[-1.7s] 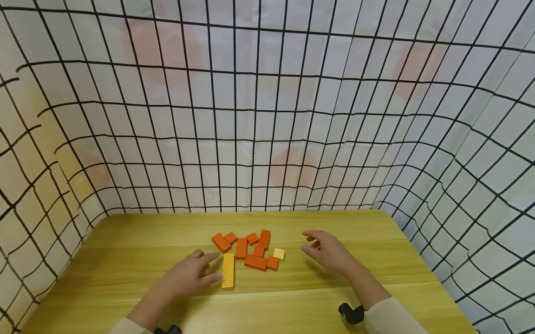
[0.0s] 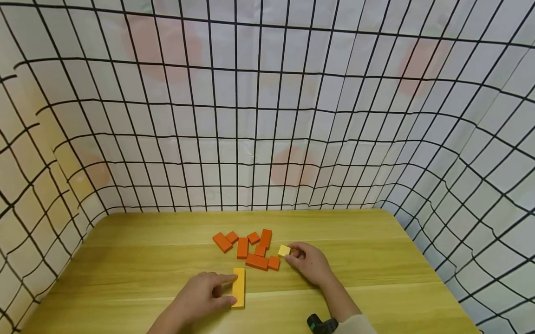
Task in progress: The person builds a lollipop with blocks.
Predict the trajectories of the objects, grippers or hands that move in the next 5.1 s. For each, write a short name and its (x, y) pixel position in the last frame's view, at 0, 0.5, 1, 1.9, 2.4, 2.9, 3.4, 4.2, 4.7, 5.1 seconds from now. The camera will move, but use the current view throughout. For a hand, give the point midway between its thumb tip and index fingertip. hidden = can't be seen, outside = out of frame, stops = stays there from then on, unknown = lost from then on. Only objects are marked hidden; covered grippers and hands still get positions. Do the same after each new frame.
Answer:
long yellow block: (238, 288) (250, 290) (261, 298) (261, 307) (262, 307) (261, 306) (261, 307) (260, 311) stops
small yellow square block: (283, 250) (284, 252) (284, 253) (263, 273) (262, 276) (261, 277) (261, 278) (261, 281) stops
left hand: (242, 286) (254, 289) (264, 293) (265, 299) (265, 298) (266, 297) (265, 296) (269, 290) stops
right hand: (289, 252) (290, 253) (288, 254) (267, 272) (269, 275) (267, 275) (267, 276) (270, 275) (271, 263) (266, 261)

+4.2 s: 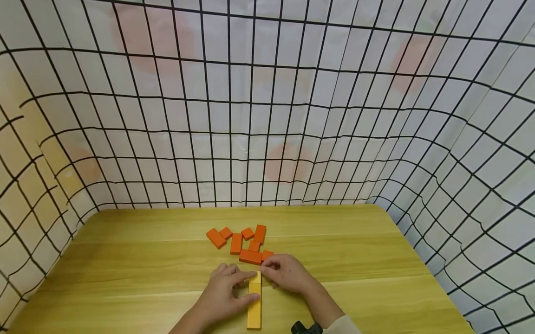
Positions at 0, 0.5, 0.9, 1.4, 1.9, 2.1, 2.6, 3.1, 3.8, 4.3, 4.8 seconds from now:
orange rectangular block: (250, 257) (250, 257) (251, 257) (251, 265) (252, 267) (253, 267) stops
right hand: (264, 271) (265, 259) (260, 257) (260, 262) (259, 263) (260, 263) (260, 264) (261, 265) stops

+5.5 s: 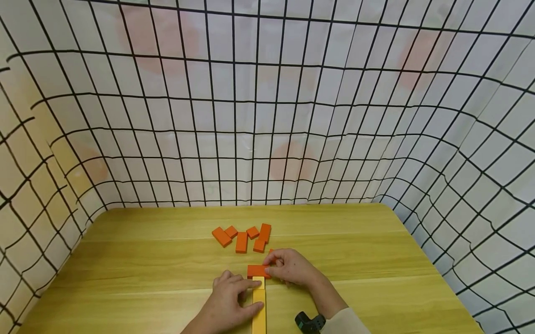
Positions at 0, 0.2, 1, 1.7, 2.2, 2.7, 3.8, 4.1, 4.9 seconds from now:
small orange square block: (273, 254) (273, 254) (273, 254) (273, 255) (268, 256) (262, 255) (253, 260) stops
right hand: (267, 269) (267, 268) (279, 249) (279, 255) (275, 254) (268, 253) (260, 257) (260, 257) (261, 250)

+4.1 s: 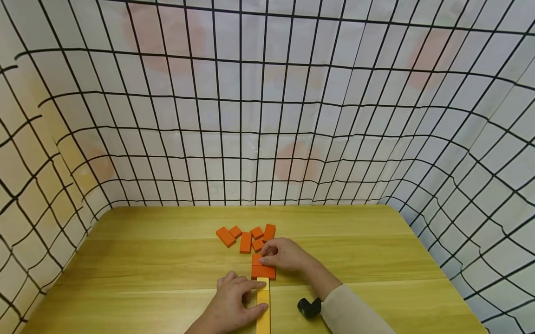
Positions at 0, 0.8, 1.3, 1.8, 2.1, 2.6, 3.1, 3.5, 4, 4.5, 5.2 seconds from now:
small orange square block: (257, 245) (257, 245) (257, 245) (268, 245) (269, 246) (269, 253) (268, 256) stops
right hand: (265, 258) (265, 250) (263, 242) (272, 239) (272, 240) (273, 248) (273, 252) (272, 255) (272, 257) (272, 257) (274, 249)

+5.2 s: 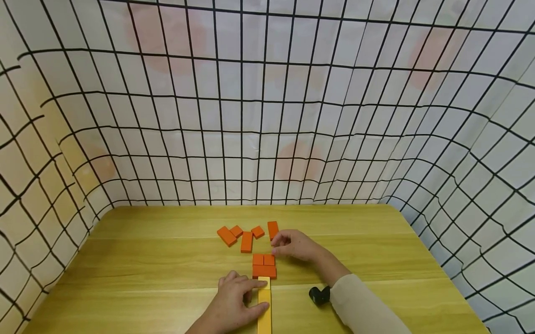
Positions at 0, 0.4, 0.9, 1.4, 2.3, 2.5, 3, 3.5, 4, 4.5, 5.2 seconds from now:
orange rectangular block: (273, 230) (273, 230) (275, 231) (280, 239) (283, 252) (282, 254) stops
left hand: (273, 294) (273, 294) (273, 293) (273, 294) (273, 294) (273, 294) (273, 294) (273, 294) (272, 294) (272, 288) (270, 283)
right hand: (275, 248) (278, 224) (277, 228) (283, 237) (287, 253) stops

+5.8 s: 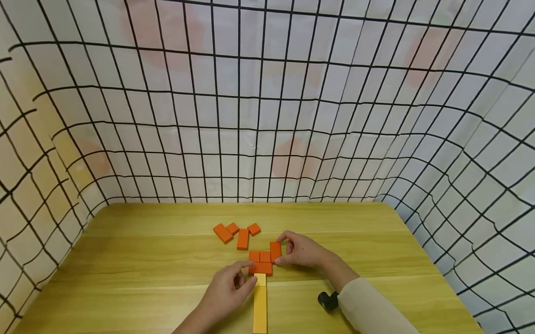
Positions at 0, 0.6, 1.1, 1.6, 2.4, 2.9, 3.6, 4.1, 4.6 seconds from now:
orange rectangular block: (242, 239) (242, 239) (243, 239) (243, 240) (240, 250) stops
left hand: (261, 271) (248, 239) (249, 235) (249, 236) (245, 243) (248, 245) stops

